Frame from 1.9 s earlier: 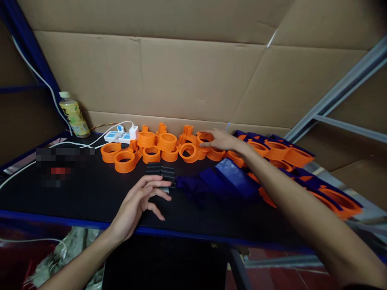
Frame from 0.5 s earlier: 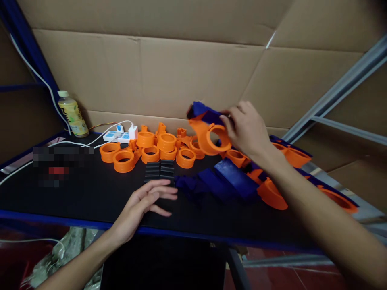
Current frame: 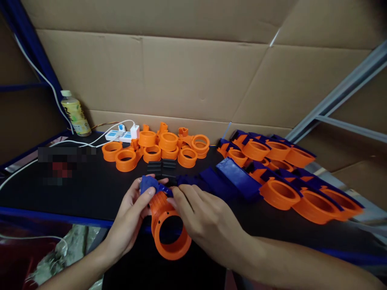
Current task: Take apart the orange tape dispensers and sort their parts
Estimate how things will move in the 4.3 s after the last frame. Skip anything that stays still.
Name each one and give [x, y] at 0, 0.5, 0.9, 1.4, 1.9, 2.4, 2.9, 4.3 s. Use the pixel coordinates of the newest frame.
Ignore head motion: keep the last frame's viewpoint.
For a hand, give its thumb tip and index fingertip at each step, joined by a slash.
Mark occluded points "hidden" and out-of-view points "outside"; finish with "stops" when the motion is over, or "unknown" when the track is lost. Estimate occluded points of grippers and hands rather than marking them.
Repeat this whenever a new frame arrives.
orange tape dispenser body: [169, 228] [167, 250] [161, 245] [166, 241] [178, 249] [156, 248] [159, 258] [153, 239]
long blue plastic cover: [169, 192] [178, 202] [214, 177] [210, 179] [208, 171] stops
small blue side cap: [148, 186] [153, 198] [152, 189] [161, 187] [172, 194] [199, 179] hidden hidden
serrated metal blade: hidden hidden hidden [149, 180] [156, 189] [152, 185] [167, 198] hidden
black roller: hidden hidden hidden hidden [160, 194] [156, 190] [168, 205] [170, 167]
left hand: [155, 187]/[155, 175] [160, 198]/[163, 188] [152, 188]/[162, 179] [153, 182]/[164, 190] [161, 190]/[165, 198] [157, 189]/[166, 192] [172, 203]/[175, 196] [156, 184]/[161, 184]
right hand: [181, 202]/[173, 194] [191, 200]/[181, 194] [219, 166]/[218, 161] [205, 170]/[203, 164] [181, 194]/[172, 180] [205, 179]/[197, 173] [189, 189]/[176, 180] [176, 169]/[173, 166]

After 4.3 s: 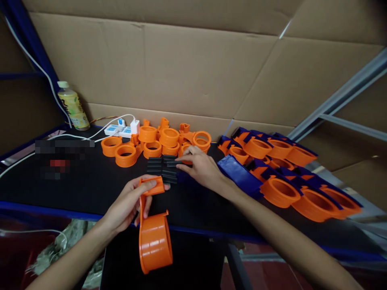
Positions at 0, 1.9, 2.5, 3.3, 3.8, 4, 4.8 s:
orange tape dispenser body: [154, 237] [220, 150] stops
orange tape dispenser body: [257, 147] [257, 147] [230, 175] [185, 222] [181, 245] [174, 247] [182, 251]
long blue plastic cover: hidden hidden hidden [182, 186] [199, 189] [219, 170] [211, 169]
small blue side cap: hidden hidden hidden [162, 180] [154, 190] [157, 189] [173, 192]
left hand: [157, 181]/[161, 181] [165, 192]/[176, 195] [165, 192]/[177, 197] [157, 185]/[161, 181] [158, 189]/[164, 183] [157, 189]/[165, 183] [167, 188]/[170, 200]

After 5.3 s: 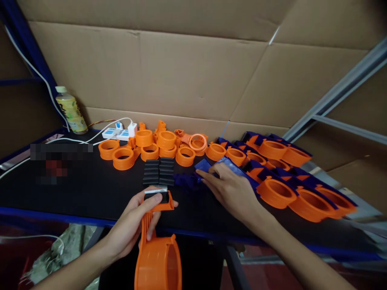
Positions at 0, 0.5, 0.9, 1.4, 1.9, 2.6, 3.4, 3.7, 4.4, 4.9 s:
orange tape dispenser body: [158, 258] [155, 259] [130, 248] [145, 244] [147, 238] [209, 150] [220, 144] stops
orange tape dispenser body: [236, 155] [236, 155] [236, 155] [236, 155] [236, 155] [236, 155] [236, 155] [241, 151] [189, 215] [181, 232]
long blue plastic cover: hidden hidden hidden hidden hidden hidden hidden hidden [181, 178] [178, 190]
small blue side cap: hidden hidden hidden hidden hidden hidden hidden hidden [163, 176] [164, 185]
serrated metal blade: [155, 191] [166, 197] [161, 188] [161, 188] [162, 187] [162, 187] hidden hidden hidden hidden
black roller: [158, 197] [166, 204] [140, 189] [151, 188] [168, 168] hidden hidden hidden hidden hidden
left hand: [162, 193]/[170, 196] [174, 205]/[174, 200] [149, 189]/[152, 186] [155, 187]/[157, 186] [153, 184]/[156, 182] [146, 178]/[155, 166] [160, 187]/[168, 186] [161, 189]/[170, 188] [159, 188]/[168, 176] [168, 190]/[169, 192]
right hand: [207, 177]/[197, 169] [192, 194]/[178, 184] [168, 183]/[166, 184] [162, 190]/[153, 178] [171, 173]/[169, 167] [214, 159]/[213, 139] [234, 144]/[232, 141] [235, 140]/[234, 139] [195, 184]/[180, 170] [195, 201]/[179, 188]

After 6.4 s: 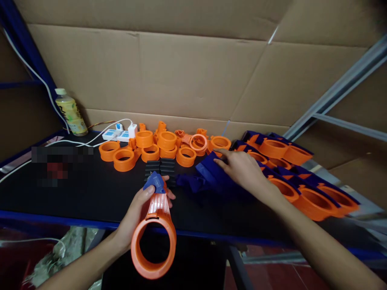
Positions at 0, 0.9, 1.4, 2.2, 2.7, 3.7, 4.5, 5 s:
orange tape dispenser body: [154, 241] [186, 260] [158, 257] [134, 252] [136, 237] [141, 235] hidden [238, 151]
small blue side cap: [155, 183] [179, 199] [199, 176] hidden hidden hidden hidden hidden
serrated metal blade: hidden [163, 193] [158, 189] [167, 181] [158, 190] [162, 190] [162, 190] hidden
black roller: hidden [169, 198] [161, 196] [143, 188] [140, 181] [154, 160] [153, 161] hidden
left hand: [154, 183]/[164, 174] [166, 196]/[174, 206] [161, 192]/[168, 192] [147, 188]/[151, 183] [142, 182]/[145, 175] [143, 182]/[149, 181] [139, 178]/[148, 167] [150, 183]/[159, 182]
right hand: [218, 157]/[217, 150] [186, 205]/[178, 190] [203, 175]/[197, 169] [171, 182]/[170, 184] [162, 187]/[161, 187] [153, 161]/[153, 157] [232, 139]/[234, 123] [229, 149]/[231, 144]

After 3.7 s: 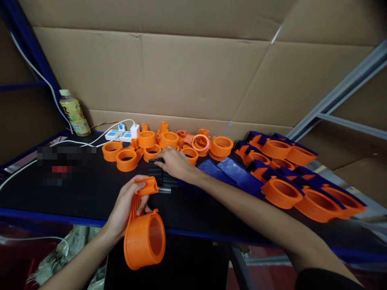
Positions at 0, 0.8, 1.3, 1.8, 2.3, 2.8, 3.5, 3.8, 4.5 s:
orange tape dispenser body: [145, 234] hidden [240, 152] [238, 154] stops
orange tape dispenser body: [276, 149] [276, 149] [276, 149] [274, 146] [255, 165] [174, 234] [177, 252] [181, 252] [166, 237]
long blue plastic cover: hidden hidden hidden [262, 138] [237, 136] [175, 194] [180, 200] [189, 201] [213, 172]
small blue side cap: hidden hidden hidden hidden [216, 128] [153, 186] [164, 192] [156, 194] [158, 184]
left hand: [146, 182]/[151, 182] [142, 179]/[151, 167] [153, 183]/[162, 182] [156, 185]/[166, 189] [159, 193]/[169, 178] [156, 188]/[162, 179] [163, 195]/[167, 196] [157, 193]/[168, 187] [150, 179]/[164, 179]
right hand: [155, 161]/[155, 157] [235, 140]/[236, 123] [231, 149]/[234, 144] [258, 141]/[261, 144] [240, 166]/[238, 157] [170, 207]/[169, 190] [185, 206]/[173, 199] [188, 187]/[181, 186] [219, 161]/[217, 154]

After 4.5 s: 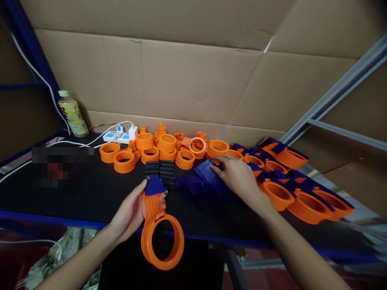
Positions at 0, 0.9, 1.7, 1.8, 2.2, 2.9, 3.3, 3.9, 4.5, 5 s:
orange tape dispenser body: [161, 236] [168, 241] [159, 254] [160, 256] [133, 231] [149, 238] [146, 228] [164, 206] [241, 146] [237, 149]
small blue side cap: [155, 185] [166, 188] [182, 177] hidden hidden hidden hidden hidden hidden hidden
serrated metal blade: hidden [153, 182] [161, 191] [163, 194] [163, 184] [159, 189] [158, 192] hidden hidden hidden
black roller: hidden [157, 187] [163, 197] [165, 200] [136, 176] [149, 187] [165, 165] [167, 163] hidden hidden
left hand: [147, 180]/[161, 180] [157, 185]/[160, 194] [168, 196]/[173, 195] [170, 200]/[175, 196] [137, 177]/[145, 178] [153, 185]/[156, 188] [144, 178]/[148, 177] [139, 176]/[146, 170] [151, 185]/[158, 186] [155, 189]/[161, 192]
right hand: [215, 164]/[213, 156] [175, 191]/[170, 177] [185, 171]/[176, 169] [174, 185]/[166, 182] [168, 181]/[167, 182] [158, 191]/[151, 183] [160, 167]/[158, 163] [161, 219]/[155, 185] [237, 142]/[239, 136] [274, 144]/[290, 139]

